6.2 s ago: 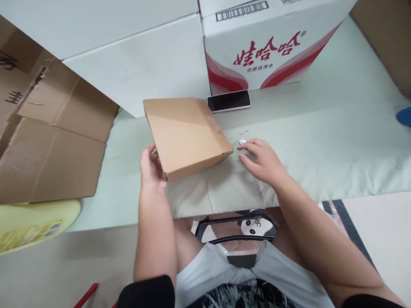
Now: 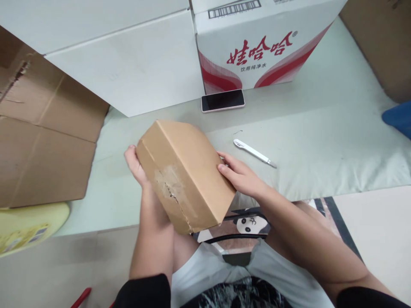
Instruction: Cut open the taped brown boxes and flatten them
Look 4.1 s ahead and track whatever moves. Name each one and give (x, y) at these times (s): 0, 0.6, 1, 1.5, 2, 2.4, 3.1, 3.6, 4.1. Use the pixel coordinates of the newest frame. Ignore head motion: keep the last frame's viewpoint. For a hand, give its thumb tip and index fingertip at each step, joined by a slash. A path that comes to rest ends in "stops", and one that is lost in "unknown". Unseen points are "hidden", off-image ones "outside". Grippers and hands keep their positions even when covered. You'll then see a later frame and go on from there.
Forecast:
small brown cardboard box: (185, 175) (205, 173) (208, 173) (213, 173) (214, 173) (213, 173) (213, 172) (214, 172) (216, 173)
white utility knife: (255, 153) (245, 148) (267, 127) (251, 189) (250, 199) (262, 218) (254, 219) (265, 223) (280, 212)
left hand: (131, 141)/(141, 154) (176, 141)/(172, 143) (175, 141)/(174, 143) (179, 146)/(182, 147) (178, 148)/(183, 146) (178, 150)/(183, 148) (177, 150)/(183, 148) (179, 148)/(184, 148) (182, 149)/(186, 149)
right hand: (214, 165)/(210, 154) (248, 149)/(248, 140) (262, 128)/(262, 125) (240, 188)/(232, 182) (231, 187)/(220, 177) (230, 187)/(219, 180) (227, 188)/(215, 184) (233, 192)/(224, 190) (246, 192)/(237, 193)

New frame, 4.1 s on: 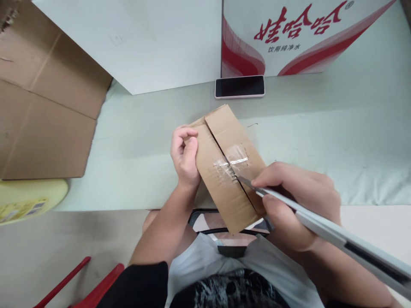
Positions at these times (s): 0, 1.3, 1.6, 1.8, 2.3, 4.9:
small brown cardboard box: (228, 167) (221, 170) (202, 160) (209, 171) (217, 165) (224, 175)
white utility knife: (328, 231) (390, 184) (271, 155) (256, 134) stops
left hand: (194, 136)/(196, 137) (174, 142)/(179, 138) (169, 151)/(168, 148) (171, 149)/(183, 150) unknown
right hand: (266, 194)/(258, 195) (255, 162)/(251, 150) (269, 151)/(262, 141) (258, 158)/(245, 144) (246, 165)/(238, 152) (281, 164)/(258, 156)

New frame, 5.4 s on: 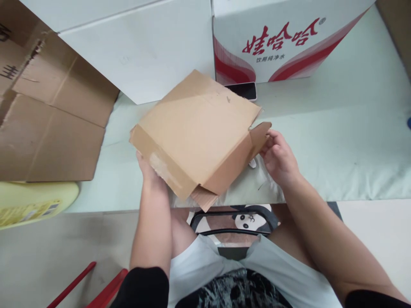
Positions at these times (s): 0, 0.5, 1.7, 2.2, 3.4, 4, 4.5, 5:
small brown cardboard box: (199, 137) (210, 131) (219, 127) (215, 129) (217, 129) (220, 117) (208, 116) (214, 137)
right hand: (272, 145)/(260, 132) (259, 147)/(272, 120) (242, 174)/(264, 127) (248, 166)/(256, 129) (247, 162)/(256, 128) (244, 154)/(264, 122) (252, 157)/(261, 131) (257, 144)/(279, 119)

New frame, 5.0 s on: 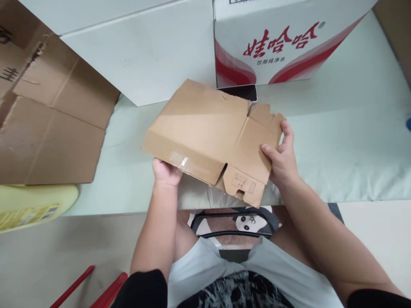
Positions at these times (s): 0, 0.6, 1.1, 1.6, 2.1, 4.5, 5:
small brown cardboard box: (215, 139) (233, 123) (317, 57) (346, 65) (376, 73) hidden (278, 69)
right hand: (258, 145)/(280, 121) (264, 159)/(255, 147) (298, 139)/(301, 123) unknown

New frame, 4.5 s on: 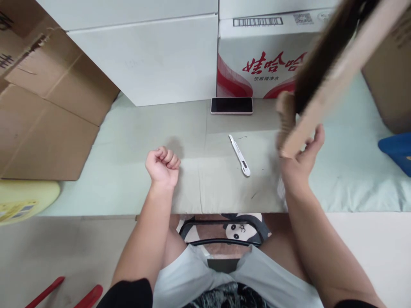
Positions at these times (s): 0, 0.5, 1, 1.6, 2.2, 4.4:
white utility knife: (240, 156) (240, 156) (240, 156) (211, 158) (210, 159) (277, 147)
small brown cardboard box: (46, 137) (46, 137) (46, 137) (46, 137) (46, 137) (201, 154)
left hand: (163, 150)/(157, 161) (164, 151)/(158, 160) (163, 149)/(158, 161) (144, 155)/(140, 165) (122, 126)/(119, 130) (167, 162)/(153, 130)

